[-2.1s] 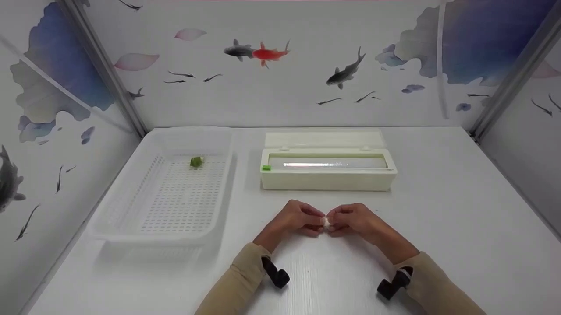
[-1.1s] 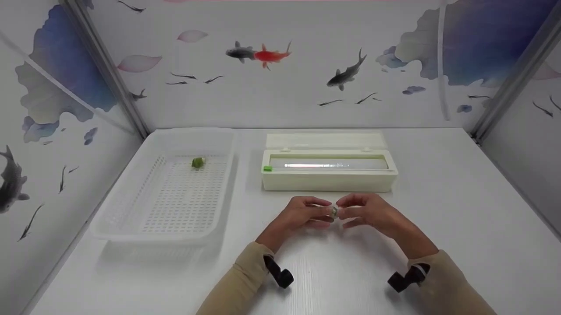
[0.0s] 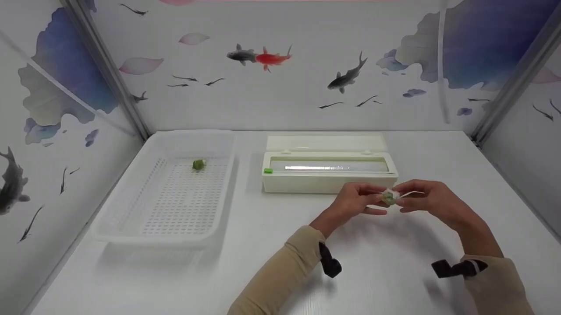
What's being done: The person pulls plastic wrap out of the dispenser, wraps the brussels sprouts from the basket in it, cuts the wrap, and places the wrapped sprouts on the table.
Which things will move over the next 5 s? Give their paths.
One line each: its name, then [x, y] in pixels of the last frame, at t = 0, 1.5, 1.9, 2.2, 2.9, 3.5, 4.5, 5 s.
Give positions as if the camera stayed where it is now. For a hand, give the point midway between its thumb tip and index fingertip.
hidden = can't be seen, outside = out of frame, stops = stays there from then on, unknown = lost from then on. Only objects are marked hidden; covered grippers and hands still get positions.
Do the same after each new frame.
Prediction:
plastic-wrapped brussels sprout: [389, 198] [409, 215] stops
left hand: [388, 195] [406, 214] [403, 214] [387, 210] [330, 194] [287, 165] [284, 169] [286, 172]
right hand: [396, 197] [416, 212] [418, 211] [415, 202] [397, 188] [382, 169] [374, 172] [374, 172]

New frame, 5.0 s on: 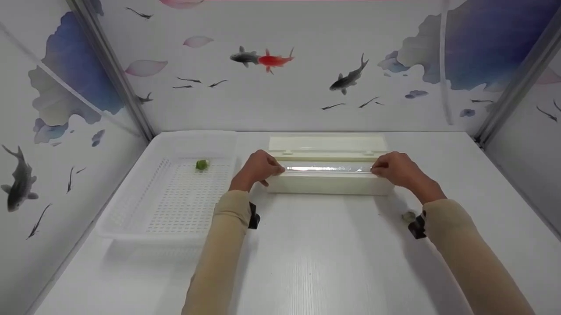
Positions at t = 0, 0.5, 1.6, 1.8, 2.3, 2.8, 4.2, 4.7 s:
clear plastic wrap sheet: [328, 170] [329, 167] [330, 163] [330, 162] [330, 159] [330, 158] [328, 156] [333, 152]
left hand: [287, 172] [285, 171] [285, 160] [285, 158] [285, 153] [284, 149] [284, 145] [283, 141]
right hand: [375, 173] [379, 171] [384, 167] [383, 164] [384, 157] [383, 153] [378, 153] [392, 142]

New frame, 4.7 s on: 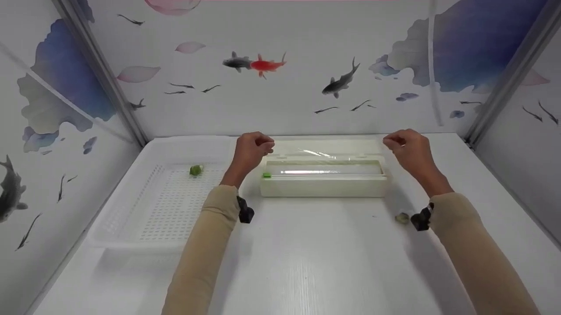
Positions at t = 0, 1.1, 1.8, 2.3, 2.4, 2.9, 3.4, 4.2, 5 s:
clear plastic wrap sheet: [326, 155] [323, 158] [323, 153] [323, 148] [324, 146] [324, 138] [324, 132] [328, 133] [332, 150]
left hand: [277, 145] [277, 145] [276, 137] [273, 128] [272, 125] [270, 114] [264, 100] [264, 109] [264, 141]
right hand: [384, 144] [371, 163] [379, 144] [382, 130] [383, 127] [388, 110] [393, 93] [408, 99] [418, 130]

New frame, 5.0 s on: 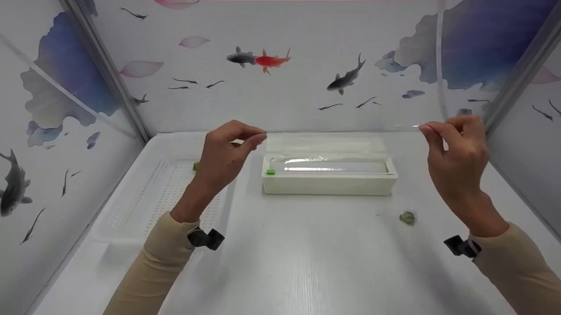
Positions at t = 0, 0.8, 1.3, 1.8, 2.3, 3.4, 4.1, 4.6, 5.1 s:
clear plastic wrap sheet: [337, 147] [332, 168] [335, 183] [343, 197] [341, 216] [330, 220] stops
left hand: [268, 138] [266, 173] [282, 192] [310, 223] [295, 250] [278, 256] [275, 264] [273, 246] [257, 191]
right hand: [426, 128] [423, 157] [413, 186] [414, 210] [413, 225] [394, 260] stops

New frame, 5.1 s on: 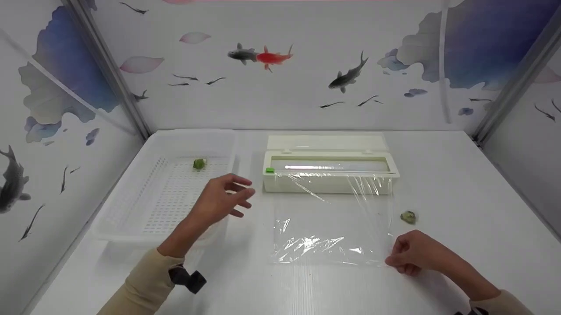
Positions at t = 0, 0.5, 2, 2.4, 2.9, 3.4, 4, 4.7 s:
green brussels sprout: [199, 164] [199, 164] [199, 164] [200, 163] [200, 164] [202, 164] [203, 150] [198, 119]
left hand: [258, 189] [236, 149] [194, 146] [197, 155] [199, 164] [206, 164] [207, 152] [200, 121]

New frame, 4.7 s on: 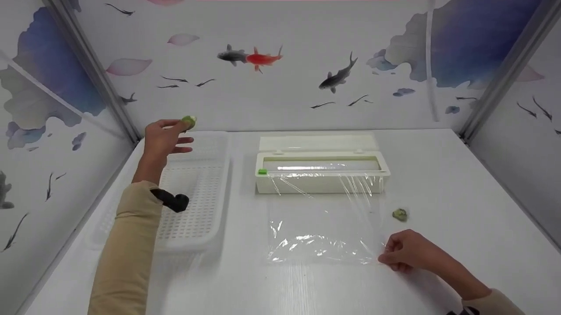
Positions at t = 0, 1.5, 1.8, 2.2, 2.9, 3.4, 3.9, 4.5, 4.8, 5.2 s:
green brussels sprout: [188, 122] [294, 174] [312, 188] [329, 209] [332, 236] [330, 243] stops
left hand: [190, 124] [296, 177] [313, 191] [330, 210] [332, 237] [329, 243] [289, 247] [275, 262] [275, 257] [275, 248]
right hand: [388, 260] [387, 260] [387, 260] [387, 261] [387, 260] [388, 260] [394, 253] [383, 261] [385, 256] [385, 246]

